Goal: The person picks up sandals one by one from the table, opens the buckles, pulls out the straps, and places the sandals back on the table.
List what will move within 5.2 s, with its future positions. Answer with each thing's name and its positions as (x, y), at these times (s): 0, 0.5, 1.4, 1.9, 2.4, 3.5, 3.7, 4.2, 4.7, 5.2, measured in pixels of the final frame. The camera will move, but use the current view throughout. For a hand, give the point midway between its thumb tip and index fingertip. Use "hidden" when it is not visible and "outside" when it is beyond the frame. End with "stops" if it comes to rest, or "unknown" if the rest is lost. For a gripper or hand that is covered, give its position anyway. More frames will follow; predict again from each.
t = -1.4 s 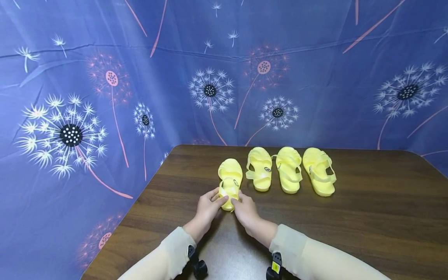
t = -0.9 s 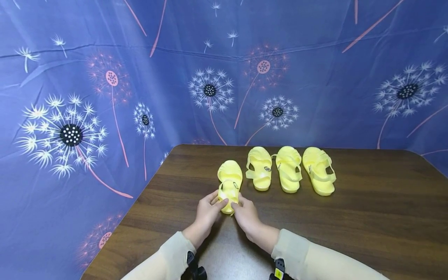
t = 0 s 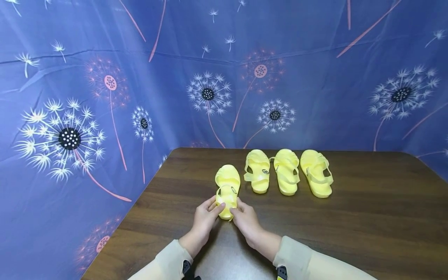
left hand: (225, 201) (223, 201) (237, 189) (237, 192) stops

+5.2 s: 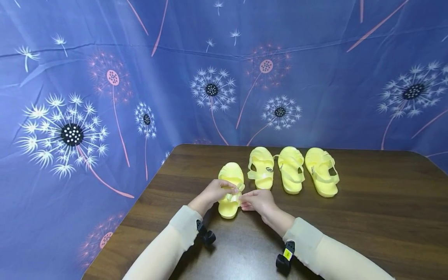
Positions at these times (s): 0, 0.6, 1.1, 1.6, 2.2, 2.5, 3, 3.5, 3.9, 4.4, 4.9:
right hand: (244, 200) (243, 202) (243, 201) (245, 196) (247, 187) (247, 185) (248, 181) (256, 186) (244, 191) stops

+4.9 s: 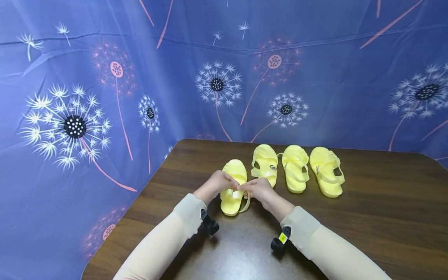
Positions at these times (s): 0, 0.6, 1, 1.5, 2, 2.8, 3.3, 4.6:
left hand: (242, 187) (240, 189) (240, 187) (244, 187) (239, 183) (247, 183) (241, 182) (228, 181)

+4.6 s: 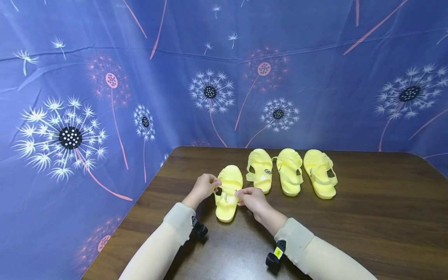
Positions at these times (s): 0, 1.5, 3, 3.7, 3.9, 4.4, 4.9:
left hand: (224, 186) (224, 190) (229, 199) (229, 198) stops
right hand: (240, 196) (242, 198) (234, 203) (236, 201) (236, 201) (236, 199) (237, 197)

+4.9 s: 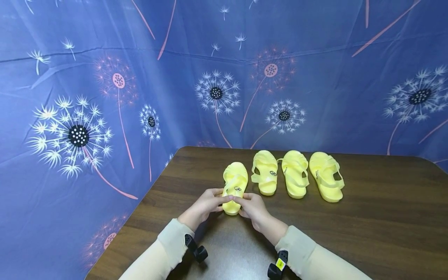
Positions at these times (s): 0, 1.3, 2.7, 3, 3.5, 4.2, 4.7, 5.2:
yellow sandal: (234, 187) (235, 185) (236, 182) (236, 182) (235, 180) (235, 179) stops
left hand: (234, 196) (236, 193) (236, 190) (236, 189) (237, 188) (237, 186) stops
right hand: (241, 198) (242, 195) (243, 192) (244, 191) (243, 190) (244, 187) stops

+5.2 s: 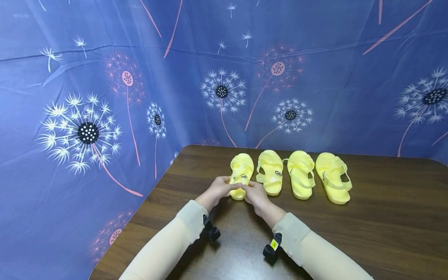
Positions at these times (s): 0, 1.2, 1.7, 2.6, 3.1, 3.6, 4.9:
left hand: (242, 184) (245, 180) (246, 179) (247, 177) (247, 176) (244, 175) unknown
right hand: (248, 185) (246, 181) (252, 180) (253, 179) stops

